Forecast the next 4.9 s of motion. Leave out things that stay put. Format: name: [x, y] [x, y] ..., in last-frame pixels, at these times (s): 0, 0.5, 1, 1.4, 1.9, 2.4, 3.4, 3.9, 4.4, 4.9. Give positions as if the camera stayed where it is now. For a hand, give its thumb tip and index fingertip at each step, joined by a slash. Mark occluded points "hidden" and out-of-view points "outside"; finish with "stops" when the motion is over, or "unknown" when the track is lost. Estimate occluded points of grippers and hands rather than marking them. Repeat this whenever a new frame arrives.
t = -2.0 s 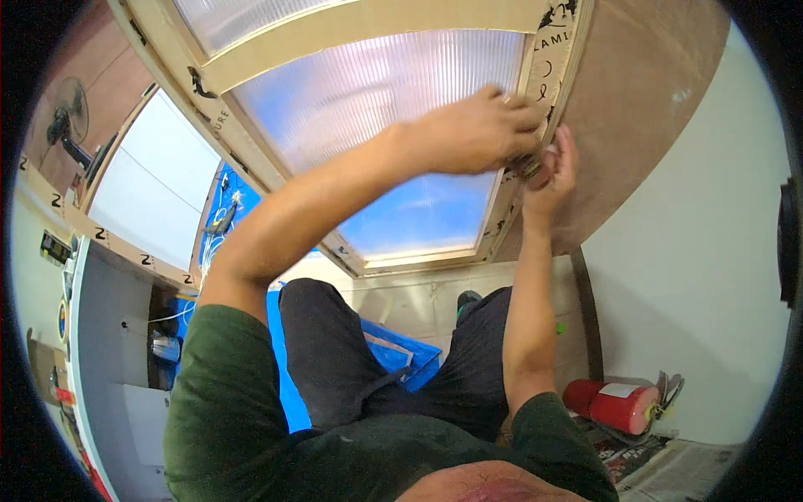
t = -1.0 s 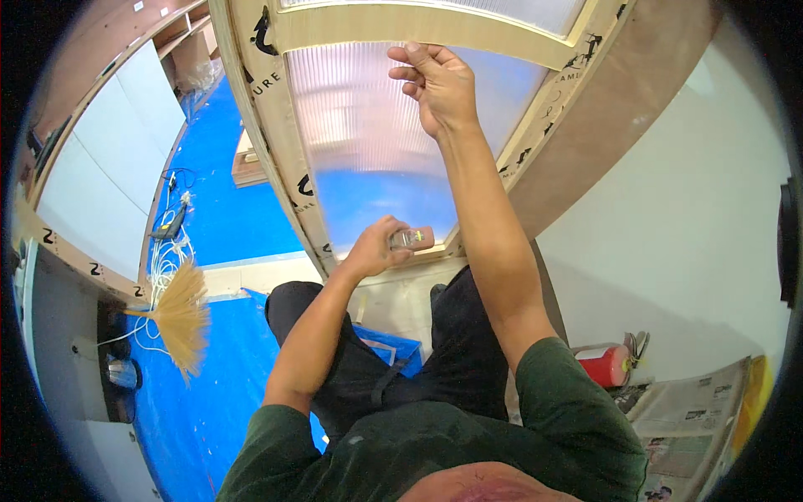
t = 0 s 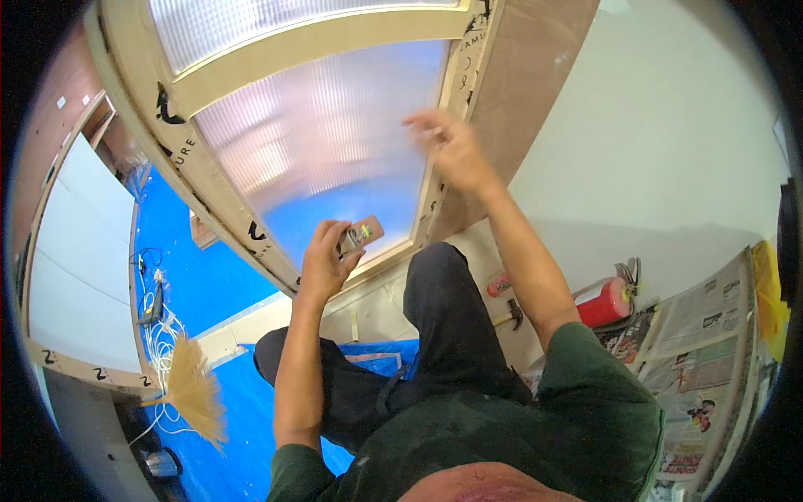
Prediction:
small brown wooden hand plane: [355, 237] [406, 86] [438, 46] [451, 40] [456, 50] [457, 84] [427, 47] [437, 43] [462, 44] [459, 64]
left hand: [360, 252]/[347, 225] [395, 102]/[406, 68] [420, 59]/[443, 30] [441, 43]/[459, 24] [458, 43]/[466, 40] [455, 72]/[464, 67] [413, 59]/[431, 32] [427, 53]/[443, 30] [455, 43]/[465, 32] [461, 59]/[472, 55]
right hand: [415, 142]/[413, 116] [432, 108]/[451, 69] [458, 81]/[480, 63] [444, 65]/[478, 34] [442, 65]/[471, 49] [434, 94]/[459, 86] [425, 62]/[441, 30] [436, 58]/[453, 26] [460, 60]/[481, 34] [441, 78]/[471, 65]

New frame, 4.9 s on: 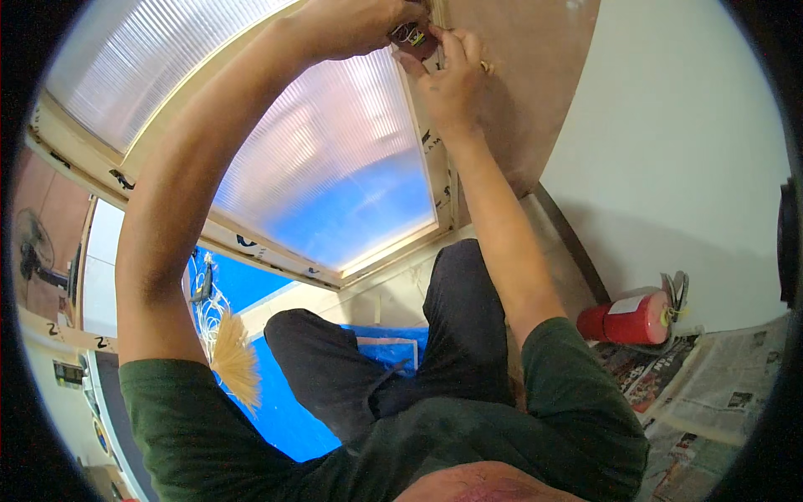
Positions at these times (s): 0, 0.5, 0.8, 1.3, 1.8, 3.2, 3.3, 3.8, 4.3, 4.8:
small brown wooden hand plane: [408, 34] [427, 104] [417, 155] [317, 53] [336, 29] [406, 16] [411, 29] [424, 91] [431, 150] [305, 80]
left hand: [399, 30]/[416, 19] [412, 101]/[428, 96] [403, 151]/[417, 141] [313, 77]/[300, 40] [332, 49]/[327, 13] [393, 14]/[401, 8] [396, 24]/[403, 19] [416, 83]/[426, 85] [423, 150]/[433, 142] [310, 103]/[290, 71]
right hand: [395, 56]/[433, 30] [406, 118]/[440, 105] [404, 165]/[427, 141] [339, 66]/[330, 24] [360, 40]/outside [407, 50]/[440, 22] [406, 59]/[442, 35] [412, 111]/[447, 93] [421, 164]/[441, 136] [385, 94]/[404, 48]

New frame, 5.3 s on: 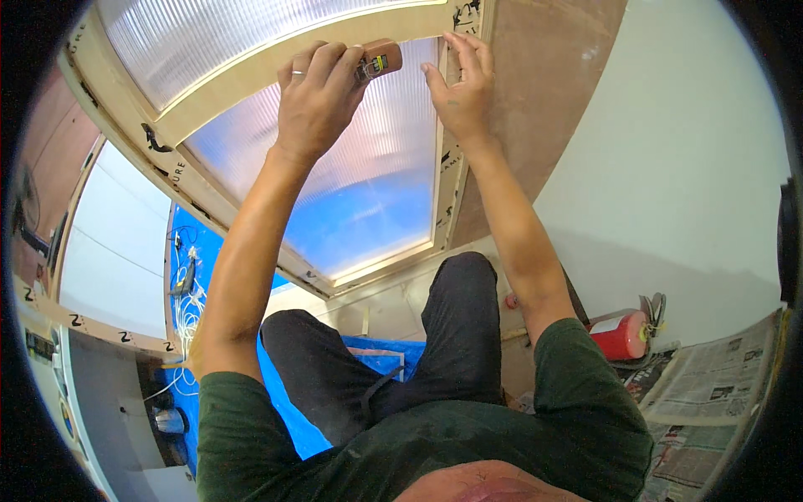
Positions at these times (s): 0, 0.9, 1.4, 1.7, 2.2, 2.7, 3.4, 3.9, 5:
small brown wooden hand plane: [369, 65] [412, 48] [442, 42] [443, 41] [459, 41] [459, 61] [451, 129] [387, 248] [359, 105]
left hand: [359, 83]/[361, 47] [401, 62]/[410, 35] [427, 45]/[437, 28] [433, 39]/[441, 27] [448, 42]/[462, 35] [448, 58]/[458, 51] [439, 127]/[454, 123] [381, 259]/[386, 240] [359, 127]/[344, 95]
right hand: [414, 74]/[441, 35] [422, 60]/[437, 27] [450, 54]/[464, 24] [448, 56]/[469, 29] [456, 62]/[482, 46] [452, 82]/[476, 67] [446, 154]/[462, 133] [459, 90]/[463, 75] [406, 79]/[396, 48]

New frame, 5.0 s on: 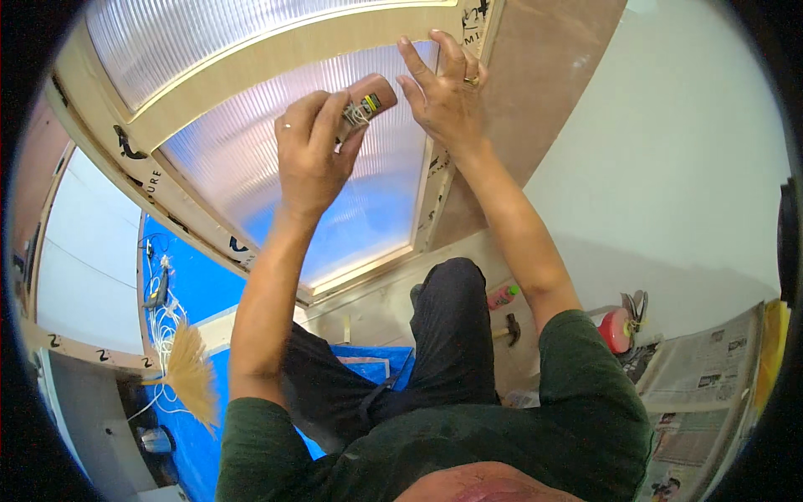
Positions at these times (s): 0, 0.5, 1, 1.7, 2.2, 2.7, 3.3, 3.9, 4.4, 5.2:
small brown wooden hand plane: [360, 107] [368, 71] [387, 59] [443, 44] [456, 45] [461, 48] [461, 66] [451, 100] [448, 159] [329, 150]
left hand: [358, 130]/[346, 95] [359, 89]/[363, 51] [369, 76]/[385, 38] [425, 50]/[437, 31] [447, 46]/[456, 31] [451, 45]/[463, 36] [457, 60]/[462, 55] [452, 94]/[461, 94] [439, 149]/[446, 151] [323, 171]/[319, 138]
right hand: [406, 80]/[401, 48] [416, 80]/[431, 41] [386, 77]/[394, 37] [442, 59]/[457, 21] [447, 56]/[474, 24] [440, 68]/[477, 41] [439, 80]/[473, 64] [430, 110]/[463, 98] [423, 161]/[457, 139] [447, 90]/[458, 74]

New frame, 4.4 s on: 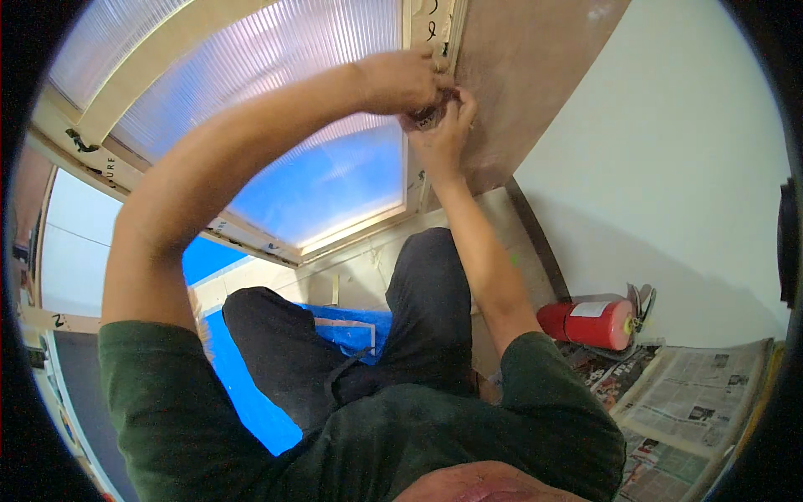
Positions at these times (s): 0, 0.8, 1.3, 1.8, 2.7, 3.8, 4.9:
small brown wooden hand plane: [427, 114] [269, 113] [256, 62] [290, 27] outside outside [388, 153]
left hand: [413, 102]/[424, 105] [268, 136]/[253, 102] [256, 80]/[234, 47] [290, 46]/[273, 9] [347, 7]/outside outside [369, 148]/[388, 132]
right hand: [398, 116]/[438, 91] [413, 34]/[426, 14] [395, 14]/outside [355, 48]/outside [368, 11]/outside [408, 8]/outside [402, 132]/[422, 107]

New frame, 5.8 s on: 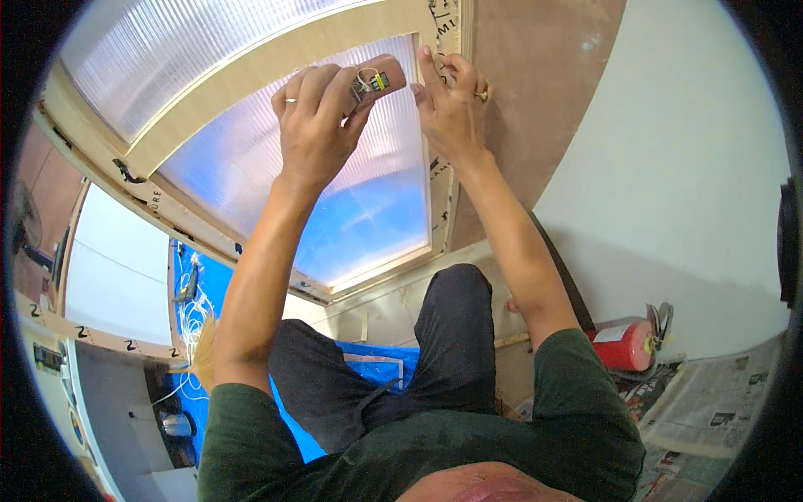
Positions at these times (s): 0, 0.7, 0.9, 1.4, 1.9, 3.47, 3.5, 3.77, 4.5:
small brown wooden hand plane: [369, 83] [395, 44] [403, 39] [420, 35] [433, 46] [369, 275] [369, 275] [370, 268] [367, 267]
left hand: [365, 104]/[355, 70] [385, 62]/[387, 28] [392, 58]/[399, 23] [404, 37]/[413, 21] [420, 46]/[430, 35] [367, 292]/[364, 270] [366, 292]/[364, 269] [366, 284]/[363, 262] [361, 283]/[358, 261]
right hand: [410, 91]/[418, 52] [408, 66]/[429, 23] [415, 60]/[430, 19] [421, 58]/[451, 22] [421, 69]/[457, 47] [424, 77]/[428, 45] [427, 78]/[429, 46] [432, 81]/[432, 55] [498, 66]/[493, 76]

